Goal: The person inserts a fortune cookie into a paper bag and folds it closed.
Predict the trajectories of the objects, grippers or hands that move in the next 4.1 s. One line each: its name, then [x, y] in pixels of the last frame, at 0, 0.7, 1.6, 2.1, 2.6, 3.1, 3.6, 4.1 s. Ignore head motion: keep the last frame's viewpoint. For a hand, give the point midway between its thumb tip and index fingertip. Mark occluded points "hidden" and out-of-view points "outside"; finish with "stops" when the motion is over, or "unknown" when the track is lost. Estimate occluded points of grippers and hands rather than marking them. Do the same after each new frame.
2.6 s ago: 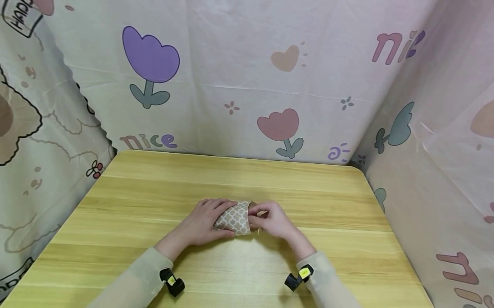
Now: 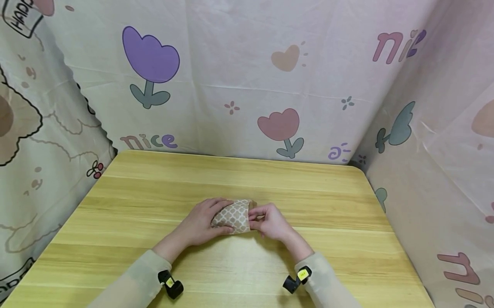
right hand: [240, 223] [239, 224] [241, 224] [240, 224] [242, 222] [247, 220] [253, 220] [255, 215]

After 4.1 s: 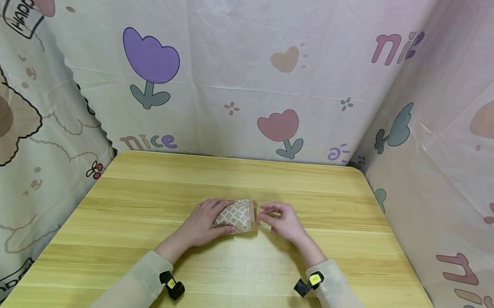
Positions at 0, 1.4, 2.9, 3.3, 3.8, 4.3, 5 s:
brown paper bag with white lattice pattern: [235, 216] [237, 222] [248, 238] [246, 236] [249, 234] [250, 231] [248, 237]
left hand: [230, 217] [228, 218] [239, 224] [236, 220] [235, 217] [238, 213] [241, 212]
right hand: [255, 215] [254, 210] [246, 204] [253, 204] [254, 214] [257, 217] [258, 217]

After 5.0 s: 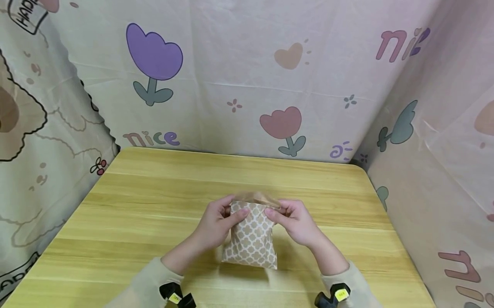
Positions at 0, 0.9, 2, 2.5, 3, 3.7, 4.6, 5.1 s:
left hand: [244, 209] [248, 211] [250, 221] [247, 218] [245, 219] [248, 221] [246, 215] [241, 219]
right hand: [260, 214] [261, 213] [255, 220] [255, 215] [254, 221] [256, 227] [263, 218] [263, 217]

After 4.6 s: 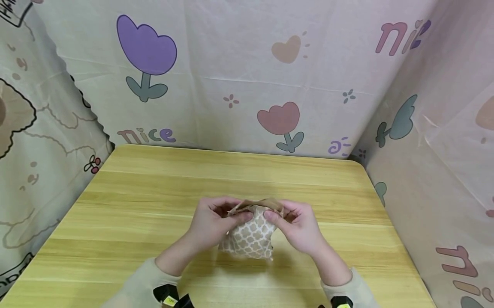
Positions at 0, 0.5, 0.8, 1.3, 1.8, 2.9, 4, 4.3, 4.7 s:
brown paper bag with white lattice pattern: [252, 233] [249, 234] [248, 239] [251, 243] [253, 243] [252, 242] [251, 246] stops
left hand: [244, 214] [239, 218] [238, 217] [247, 226] [242, 218] [232, 209] [229, 215] stops
right hand: [260, 217] [260, 216] [258, 216] [256, 222] [259, 216] [271, 212] [272, 220] stops

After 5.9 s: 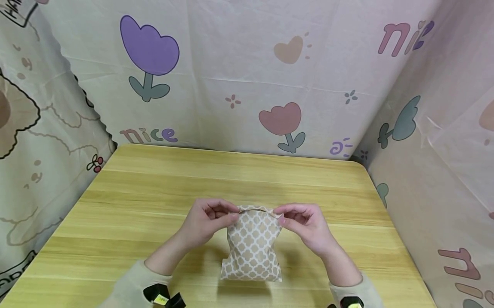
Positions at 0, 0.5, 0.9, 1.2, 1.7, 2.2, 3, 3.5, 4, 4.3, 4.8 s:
left hand: [232, 218] [235, 219] [236, 215] [236, 217] [231, 216] [228, 219] [228, 220] [235, 222] [237, 219] [245, 217] [243, 222]
right hand: [273, 220] [267, 219] [262, 215] [259, 220] [261, 218] [265, 221] [266, 224] [260, 217] [250, 221] stops

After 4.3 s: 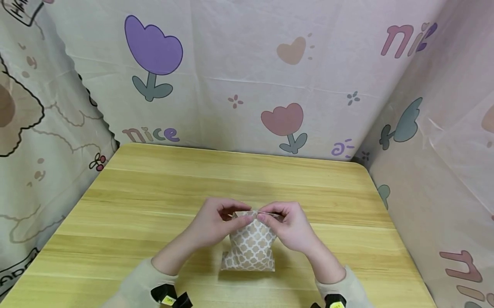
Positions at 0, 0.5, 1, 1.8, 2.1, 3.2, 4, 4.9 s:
brown paper bag with white lattice pattern: [251, 241] [252, 249] [252, 248] [251, 250] [252, 251] [252, 247] [248, 240] [248, 240]
left hand: [247, 217] [246, 221] [246, 220] [245, 217] [245, 218] [240, 215] [234, 212] [230, 213]
right hand: [253, 220] [251, 224] [249, 223] [246, 218] [248, 217] [251, 217] [263, 216] [272, 216]

